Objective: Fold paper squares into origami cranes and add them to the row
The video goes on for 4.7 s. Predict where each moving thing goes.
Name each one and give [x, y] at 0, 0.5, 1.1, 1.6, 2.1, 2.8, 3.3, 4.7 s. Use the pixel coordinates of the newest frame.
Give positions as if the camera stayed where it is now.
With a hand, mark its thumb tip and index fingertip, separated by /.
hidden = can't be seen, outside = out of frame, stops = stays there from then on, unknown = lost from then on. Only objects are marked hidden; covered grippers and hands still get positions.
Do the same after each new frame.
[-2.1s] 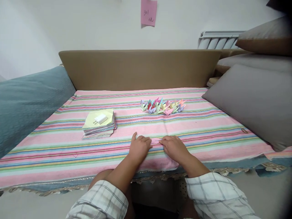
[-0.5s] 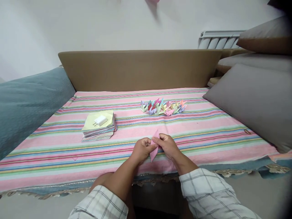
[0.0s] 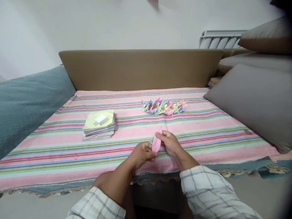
left hand: [161, 154]/[154, 151] [148, 144]/[149, 143] [155, 152]/[156, 150] [157, 154]/[159, 155] [155, 153]/[159, 153] [155, 151]/[155, 147] [154, 147]/[153, 148] [152, 141]/[148, 148]
right hand: [156, 133]/[159, 137] [151, 139]/[157, 143] [151, 139]/[153, 139] [155, 141]/[149, 141] [159, 142]/[154, 143] [159, 147]/[155, 146] [157, 143]/[155, 145] [155, 140]/[156, 143]

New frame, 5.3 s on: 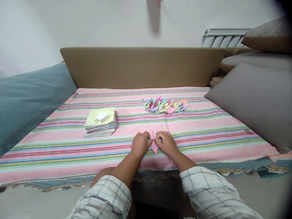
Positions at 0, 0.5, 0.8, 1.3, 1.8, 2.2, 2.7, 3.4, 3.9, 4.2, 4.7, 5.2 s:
left hand: [152, 140]/[150, 139] [152, 139]/[152, 138] [152, 139]/[152, 134] [151, 140]/[150, 132] [152, 141]/[151, 131] [156, 138]/[149, 129] [158, 141]/[151, 130] [159, 143]/[152, 130] [160, 145]/[154, 130] [161, 145]/[155, 133] [157, 140]/[152, 131] [155, 142]/[154, 130]
right hand: [156, 139]/[157, 141] [156, 139]/[154, 138] [155, 139]/[154, 136] [156, 139]/[155, 132] [156, 139]/[155, 133] [155, 136]/[156, 128] [155, 133]/[155, 138] [154, 134]/[155, 138] [154, 133]/[156, 137] [152, 133]/[154, 137] [154, 132]/[158, 136] [155, 139]/[150, 138]

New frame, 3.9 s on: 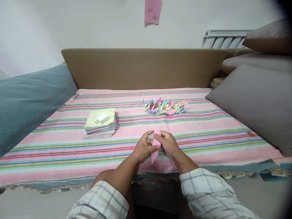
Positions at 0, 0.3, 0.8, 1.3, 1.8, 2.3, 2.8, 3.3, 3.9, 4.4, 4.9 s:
pink origami paper: [155, 148] [154, 147] [155, 149] [153, 145] [154, 139] [150, 141] [153, 138] [146, 133] [147, 135] [147, 128] [145, 129]
left hand: [160, 147]/[154, 132] [162, 147]/[156, 134] [157, 142]/[152, 132] [155, 144]/[155, 131] [156, 141]/[154, 138] [150, 135]/[143, 136] [152, 142]/[152, 137] [147, 137]/[146, 138] [146, 139]/[146, 142] [147, 131]/[146, 133] [146, 132]/[141, 130]
right hand: [154, 134]/[157, 139] [152, 135]/[155, 139] [155, 134]/[158, 138] [155, 141]/[151, 139] [154, 136]/[157, 137] [154, 141]/[150, 135] [154, 138]/[152, 137] [148, 137]/[148, 138] [148, 137]/[150, 141] [149, 130]/[151, 134] [148, 132]/[152, 132]

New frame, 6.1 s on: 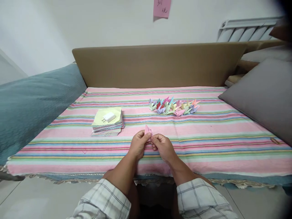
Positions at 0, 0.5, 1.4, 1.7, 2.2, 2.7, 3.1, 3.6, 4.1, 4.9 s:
pink origami paper: [148, 132] [147, 135] [151, 133] [151, 134] [152, 135] [155, 134] [156, 137] [156, 139] stops
left hand: [152, 133]/[150, 133] [150, 134]/[148, 140] [152, 136]/[150, 138] [152, 135]/[150, 138] [153, 137]/[152, 138] [155, 141]/[155, 138] [155, 140]/[153, 140] [156, 142]/[153, 141] [157, 142]/[154, 143] [158, 144]/[155, 145]
right hand: [151, 137]/[151, 141] [149, 139]/[148, 145] [152, 137]/[152, 143] [157, 136]/[156, 136] [158, 138]/[156, 138] [159, 137]/[157, 140] [158, 138]/[156, 138] [157, 142]/[157, 140] [157, 140]/[157, 139] [158, 138]/[158, 139]

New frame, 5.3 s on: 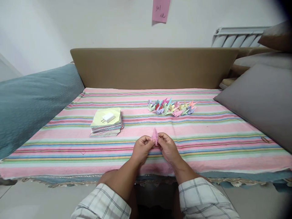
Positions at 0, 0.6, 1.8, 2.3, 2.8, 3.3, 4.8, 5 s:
pink origami paper: [155, 137] [155, 135] [152, 140] [153, 142] stops
left hand: [156, 140]/[153, 142] [154, 140]/[151, 134] [156, 143]/[152, 144] [157, 146]/[153, 147] [158, 148]/[153, 150] [157, 145]/[150, 147] [153, 141]/[152, 144] [153, 141]/[151, 145]
right hand: [156, 137]/[156, 137] [157, 138]/[155, 136] [155, 142]/[154, 143] [154, 141]/[153, 142] [155, 140]/[155, 141] [154, 140]/[155, 143] [155, 143]/[154, 134] [154, 143]/[154, 136]

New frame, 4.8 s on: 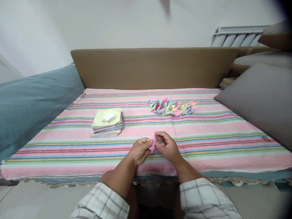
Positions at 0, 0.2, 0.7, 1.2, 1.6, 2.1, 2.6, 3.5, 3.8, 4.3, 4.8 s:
pink origami paper: [153, 143] [153, 143] [153, 144] [152, 146] [152, 143] [152, 141] [150, 140] [149, 139] stops
left hand: [154, 140]/[152, 144] [153, 140]/[152, 145] [155, 143]/[152, 147] [155, 144]/[152, 148] [156, 147]/[153, 144] [154, 144]/[155, 144] [155, 142]/[153, 142] [152, 139]/[149, 142] stops
right hand: [155, 143]/[155, 134] [155, 143]/[155, 136] [155, 143]/[156, 140] [155, 145]/[156, 143] [156, 143]/[157, 144] [157, 142]/[157, 141] [157, 141]/[154, 141] stops

